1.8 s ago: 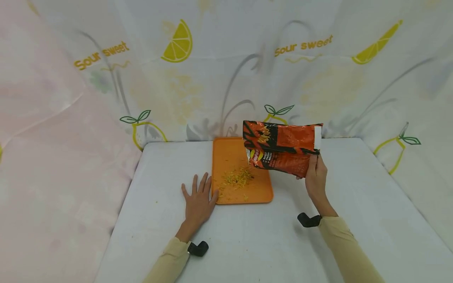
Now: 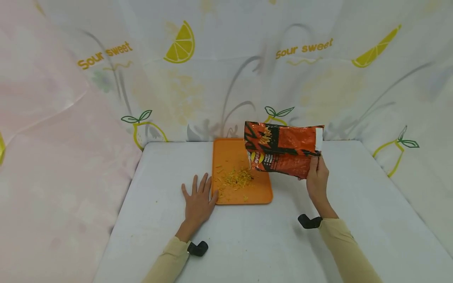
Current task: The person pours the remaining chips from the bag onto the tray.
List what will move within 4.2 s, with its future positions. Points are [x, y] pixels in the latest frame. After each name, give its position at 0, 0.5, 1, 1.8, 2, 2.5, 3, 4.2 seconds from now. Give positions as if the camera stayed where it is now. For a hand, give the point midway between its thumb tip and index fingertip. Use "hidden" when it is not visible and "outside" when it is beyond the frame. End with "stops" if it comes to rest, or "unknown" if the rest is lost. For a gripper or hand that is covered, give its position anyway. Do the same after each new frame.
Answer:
orange chip bag: [283, 149] [279, 151] [278, 153] [276, 157] [284, 152] [279, 155] [277, 158] [275, 158]

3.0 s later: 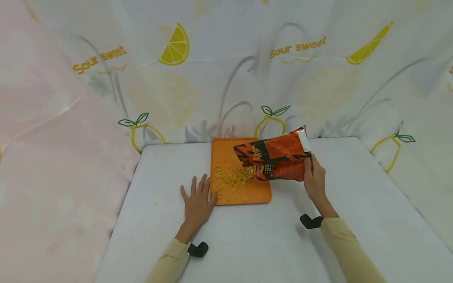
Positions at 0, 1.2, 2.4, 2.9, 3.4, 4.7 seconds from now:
orange chip bag: [275, 157] [272, 157] [279, 155] [273, 158] [282, 151] [273, 157]

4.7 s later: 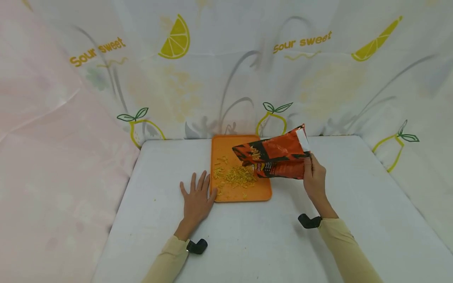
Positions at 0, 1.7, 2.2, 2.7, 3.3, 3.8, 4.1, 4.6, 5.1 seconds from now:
orange chip bag: [274, 156] [273, 156] [279, 150] [282, 150] [287, 146] [274, 155] [277, 153] [288, 149] hidden

